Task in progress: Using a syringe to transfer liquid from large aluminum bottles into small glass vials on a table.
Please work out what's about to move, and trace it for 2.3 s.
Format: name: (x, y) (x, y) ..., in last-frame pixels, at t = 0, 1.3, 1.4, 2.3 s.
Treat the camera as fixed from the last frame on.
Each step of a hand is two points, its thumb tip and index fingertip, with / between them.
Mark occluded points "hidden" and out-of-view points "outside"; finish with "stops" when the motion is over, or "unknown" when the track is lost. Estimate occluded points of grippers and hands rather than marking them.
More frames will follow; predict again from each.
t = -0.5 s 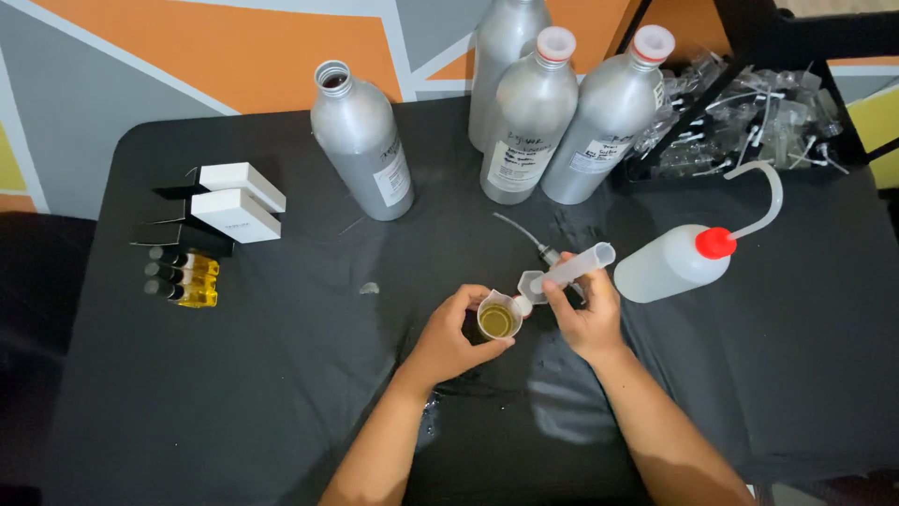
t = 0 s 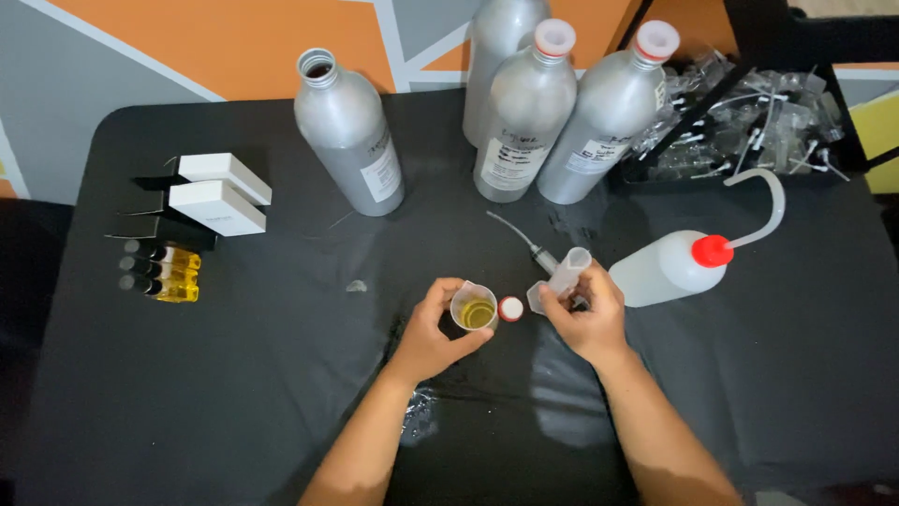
small plastic beaker of yellow liquid: (475, 309) (445, 290) (441, 285) (433, 282)
left hand: (490, 337)/(468, 294) (466, 304)/(435, 271) (461, 298)/(427, 269) (456, 298)/(419, 269)
right hand: (546, 286)/(564, 279) (538, 301)/(574, 246) (537, 301)/(573, 247) (547, 313)/(612, 290)

